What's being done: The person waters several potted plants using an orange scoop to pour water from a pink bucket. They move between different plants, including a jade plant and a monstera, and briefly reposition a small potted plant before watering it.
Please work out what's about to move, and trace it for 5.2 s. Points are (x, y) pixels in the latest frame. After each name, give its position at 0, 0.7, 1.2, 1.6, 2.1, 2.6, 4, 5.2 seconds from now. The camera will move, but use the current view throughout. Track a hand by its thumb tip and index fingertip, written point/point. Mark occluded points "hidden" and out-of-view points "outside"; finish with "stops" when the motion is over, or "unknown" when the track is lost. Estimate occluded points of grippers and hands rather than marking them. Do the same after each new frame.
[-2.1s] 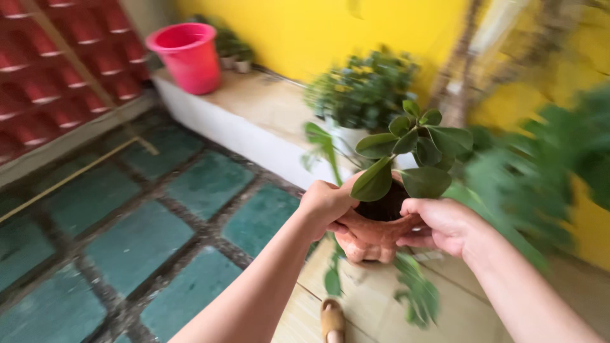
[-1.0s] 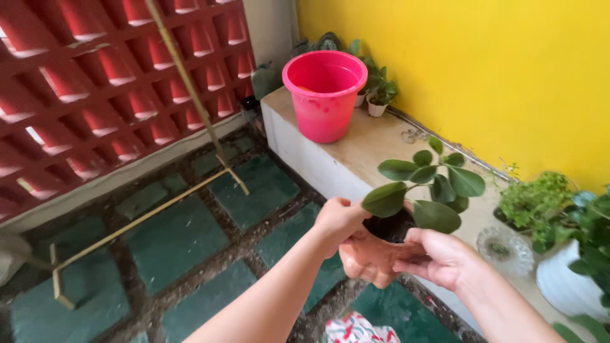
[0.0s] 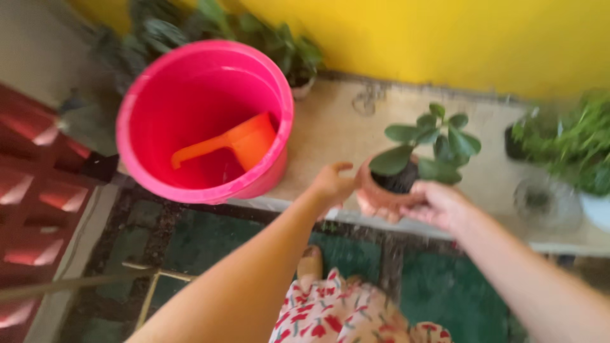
small terracotta pot with jade plant: (395, 179) (412, 172) stops
orange plastic scoop: (246, 141) (246, 141) (246, 141) (246, 141) (326, 106) (316, 114) (544, 87) (504, 107)
left hand: (361, 182)/(352, 165) (365, 190)/(367, 181) (344, 154)/(347, 148) (246, 108)/(247, 103) (253, 97)/(259, 91) (268, 75)/(275, 71) (434, 136)/(436, 118) (432, 137)/(428, 141)
right hand: (414, 189)/(412, 188) (428, 186)/(424, 186) (385, 187)/(383, 193) (290, 106)/(287, 113) (299, 118)/(298, 122) (323, 127)/(323, 134) (530, 167)/(535, 144) (504, 179)/(516, 149)

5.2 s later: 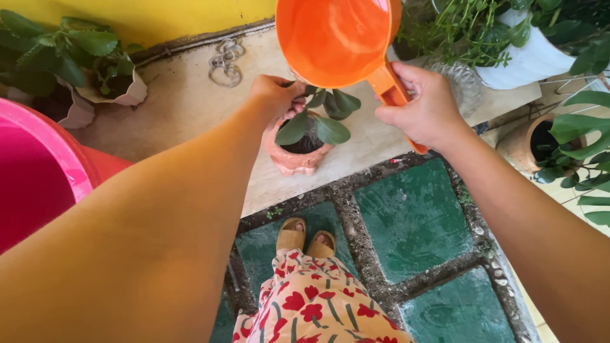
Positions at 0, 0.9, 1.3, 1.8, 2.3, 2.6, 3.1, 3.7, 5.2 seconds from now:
small terracotta pot with jade plant: (299, 140) (299, 140) (299, 140) (299, 140) (299, 140) (299, 140) (262, 118) (288, 113) (288, 113)
orange plastic scoop: (338, 38) (338, 44) (336, 52) (341, 51) (345, 49) (354, 29) (330, 33) (334, 19) (349, 25)
left hand: (305, 91)/(305, 96) (309, 112)/(289, 91) (298, 105)/(302, 112) (303, 112)/(311, 110) (289, 115)/(295, 107) (269, 128)/(264, 126) (271, 117)/(240, 121) (295, 81)/(285, 93) (290, 102)/(298, 65)
right hand: (377, 112)/(376, 75) (377, 117)/(376, 81) (374, 125)/(379, 81) (376, 126)/(380, 87) (381, 123)/(382, 87) (384, 117)/(385, 86) (371, 101)/(369, 68) (365, 91)/(366, 67) (371, 93)/(375, 69)

